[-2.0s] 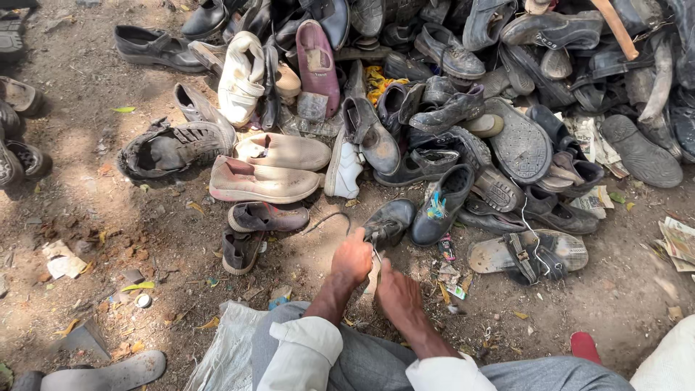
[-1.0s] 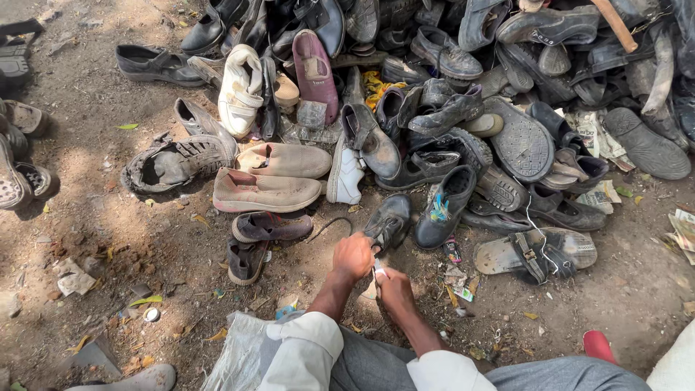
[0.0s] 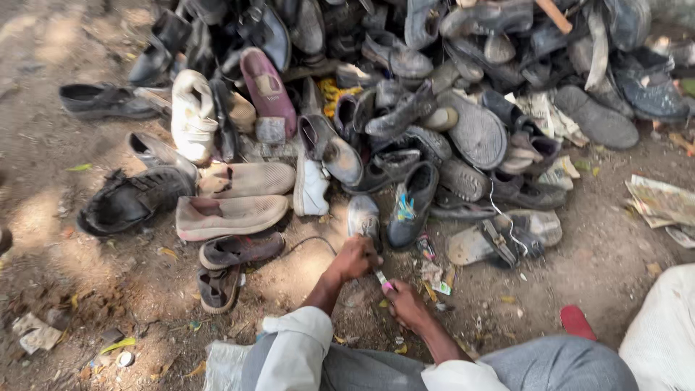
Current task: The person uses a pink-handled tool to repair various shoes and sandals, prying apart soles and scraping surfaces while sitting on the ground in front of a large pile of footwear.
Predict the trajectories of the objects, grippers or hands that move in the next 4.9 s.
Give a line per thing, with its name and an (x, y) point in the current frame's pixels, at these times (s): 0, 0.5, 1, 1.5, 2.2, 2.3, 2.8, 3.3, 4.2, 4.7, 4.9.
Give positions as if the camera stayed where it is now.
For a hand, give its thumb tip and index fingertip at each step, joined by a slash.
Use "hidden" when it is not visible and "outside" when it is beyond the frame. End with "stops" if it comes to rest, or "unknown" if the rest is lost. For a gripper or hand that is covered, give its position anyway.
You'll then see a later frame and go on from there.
pink-handled knife: (384, 282) (385, 283) (374, 283) (378, 279) (381, 271) (379, 276) (371, 295) (380, 276) (377, 273) stops
dusty black lace-up shoe: (365, 225) (368, 213) (369, 221) (373, 222) (336, 248) (340, 248) (342, 252) (347, 250) stops
left hand: (381, 260)/(373, 260) (387, 247)/(383, 245) (385, 242)/(382, 248) (383, 254)/(386, 249) (380, 254)/(377, 246) (381, 251)/(377, 244) (380, 239)/(376, 235) (357, 248)/(366, 235) (293, 231)/(282, 225) (369, 254)/(361, 244) (370, 246)/(363, 241)
right hand: (387, 284)/(380, 289) (383, 297)/(381, 298) (369, 291)/(370, 289) (373, 283)/(374, 283) (381, 278)/(380, 285) (377, 282)/(377, 284) (367, 295)/(372, 287) (377, 282)/(378, 282) stops

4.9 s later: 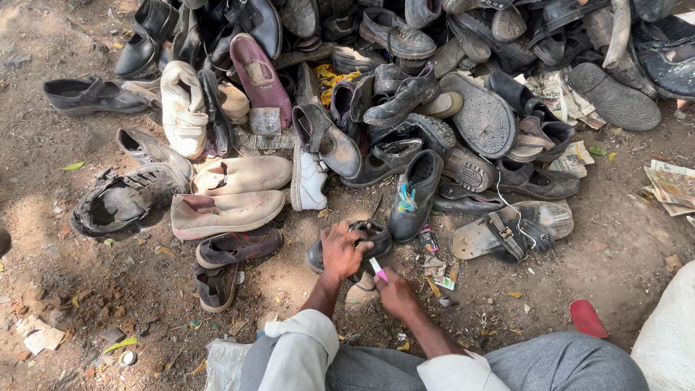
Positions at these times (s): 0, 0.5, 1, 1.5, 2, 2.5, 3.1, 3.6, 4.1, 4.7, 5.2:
pink-handled knife: (379, 272) (377, 279) (370, 298) (374, 277) (370, 288) (365, 294) (374, 309) (380, 286) (379, 283) (371, 316) (378, 292)
dusty black lace-up shoe: (350, 248) (351, 247) (351, 249) (348, 249) (347, 248) (344, 248) (346, 246) (344, 250) (342, 246) (346, 250) (321, 270)
left hand: (372, 248)/(365, 243) (373, 246)/(366, 241) (374, 242)/(367, 238) (369, 253)/(359, 238) (357, 238)/(346, 232) (352, 229)/(344, 231) (341, 226)/(338, 242) (345, 241)/(327, 229) (378, 246)/(365, 243) (378, 243)/(366, 240) (351, 263)/(342, 254)
right hand: (378, 280)/(382, 283) (375, 288)/(374, 295) (370, 304)/(372, 293) (374, 284)/(379, 283) (371, 300)/(374, 302) (362, 303)/(361, 311) (371, 321)/(375, 314) (387, 298)/(386, 284) (378, 284)/(382, 294) (369, 319)/(375, 314) (379, 302)/(381, 301)

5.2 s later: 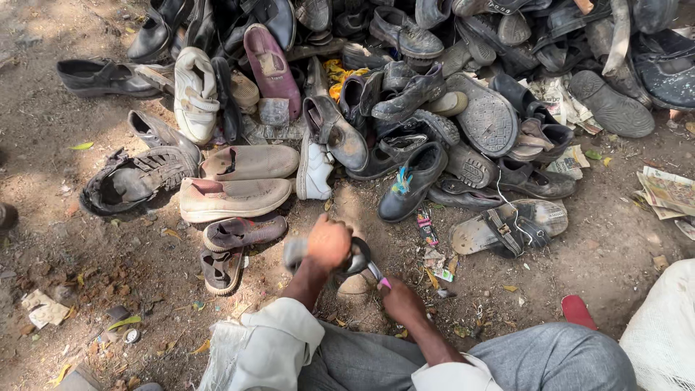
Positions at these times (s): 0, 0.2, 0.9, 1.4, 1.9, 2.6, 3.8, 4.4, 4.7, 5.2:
pink-handled knife: (381, 278) (386, 264) (385, 252) (386, 269) (372, 274) (367, 303) (416, 286) (374, 272) (369, 270) (366, 264)
dusty black lace-up shoe: (326, 255) (341, 264) (335, 261) (337, 262) (338, 259) (338, 260) (292, 230) hidden hidden hidden
worn black shoe sole: hidden hidden hidden hidden hidden hidden (343, 263) (343, 263) (341, 259) (344, 237)
left hand: (356, 248)/(348, 239) (356, 235)/(349, 231) (369, 238)/(358, 230) (361, 231)/(356, 230) (359, 227)/(350, 225) (359, 222)/(351, 221) (254, 211)/(257, 214) (230, 334)/(209, 323) (332, 262)/(317, 245) (352, 254)/(335, 228)
right hand: (382, 288)/(383, 287) (386, 270)/(388, 273) (385, 258)/(388, 262) (387, 273)/(392, 280) (372, 283)/(373, 293) (364, 310)/(372, 325) (427, 302)/(427, 302) (382, 281)/(385, 286) (377, 281)/(375, 288) (373, 272)/(368, 274)

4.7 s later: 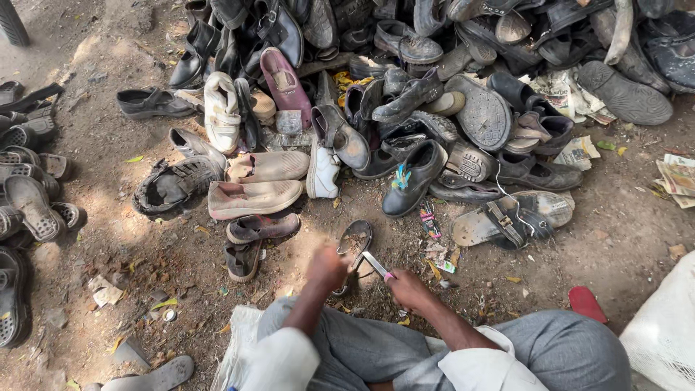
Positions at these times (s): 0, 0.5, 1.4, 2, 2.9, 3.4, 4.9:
pink-handled knife: (381, 269) (377, 263) (377, 241) (442, 232) (422, 245) (419, 239) hidden
worn black shoe sole: (351, 256) (355, 237) (353, 241) (362, 240) hidden hidden hidden
dusty grey strap shoe: (341, 137) (341, 137) (341, 137) (341, 137) (341, 137) (355, 171) (355, 222)
left hand: (343, 260)/(330, 244) (363, 253)/(347, 229) (219, 309)/(213, 295) (365, 260)/(345, 244) (329, 156)/(324, 146) (369, 191)/(357, 183) (369, 236)/(366, 230)
right hand: (388, 280)/(387, 287) (383, 271)/(380, 273) (381, 254)/(379, 257) (448, 250)/(444, 249) (423, 248)/(427, 250) (425, 245)/(426, 247) (385, 246)/(388, 238)

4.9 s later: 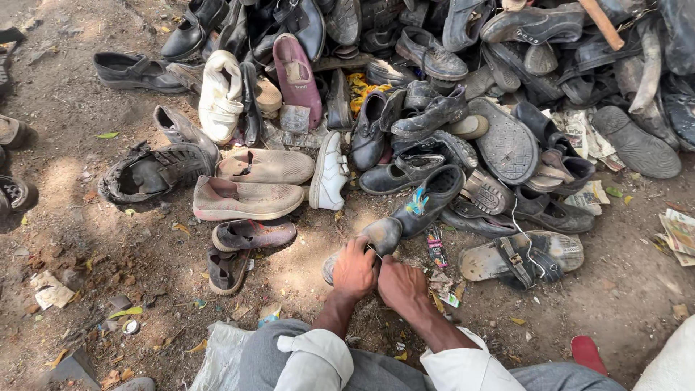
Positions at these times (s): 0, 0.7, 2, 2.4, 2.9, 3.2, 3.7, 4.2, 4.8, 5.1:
pink-handled knife: hidden (389, 278) (372, 282) (366, 290) (367, 292) (369, 289) (376, 298) (377, 307) (374, 299) (368, 313)
dusty grey strap shoe: (364, 249) (363, 247) (367, 249) (368, 247) (370, 249) (369, 247) (369, 231) stops
left hand: (376, 263)/(372, 255) (373, 262)/(369, 254) (368, 253)/(366, 249) (366, 249)/(363, 241) (361, 273)/(355, 268) (364, 286)/(360, 276) (370, 260)/(362, 252) (376, 256)/(370, 259) (377, 252)/(375, 251) (378, 247)/(376, 254)
right hand: (391, 275)/(393, 265) (396, 293)/(400, 289) (366, 290)/(363, 302) (359, 303)/(358, 314) (366, 298)/(362, 311) (367, 293)/(364, 306) (375, 303)/(376, 297) (375, 310)/(372, 314) (366, 310)/(366, 317) (360, 307)/(361, 317)

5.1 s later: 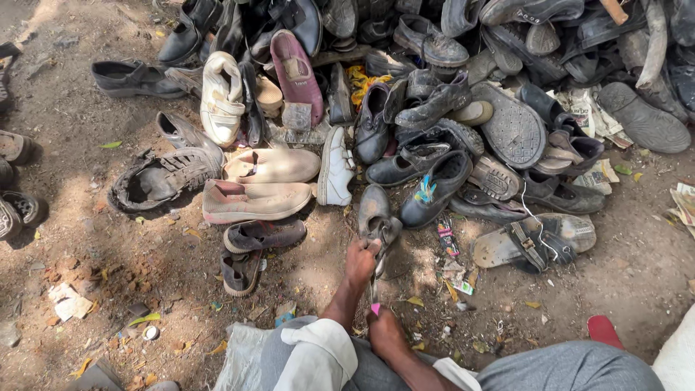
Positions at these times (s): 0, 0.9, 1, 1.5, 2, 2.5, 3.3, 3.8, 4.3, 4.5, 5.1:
pink-handled knife: (375, 302) (395, 286) (398, 286) (403, 288) (421, 298) (407, 290) (386, 278) (387, 281) (396, 276) (391, 289) (387, 275)
left hand: (380, 238)/(379, 244) (394, 270)/(393, 262) (392, 274)/(392, 264) (376, 266)/(387, 259) (387, 236)/(391, 236) (426, 285)/(433, 274) (208, 310)/(199, 302) (378, 274)/(371, 263) (400, 258)/(399, 252) (400, 255)/(399, 250) (399, 242)/(398, 244)
right hand: (367, 297)/(367, 307) (391, 294)/(391, 302) (393, 295)/(395, 303) (402, 300)/(409, 300) (423, 314)/(429, 318) (409, 307)/(409, 309) (387, 285)/(389, 292) (391, 285)/(389, 293) (393, 282)/(385, 290) (387, 296)/(381, 307) (378, 279)/(375, 289)

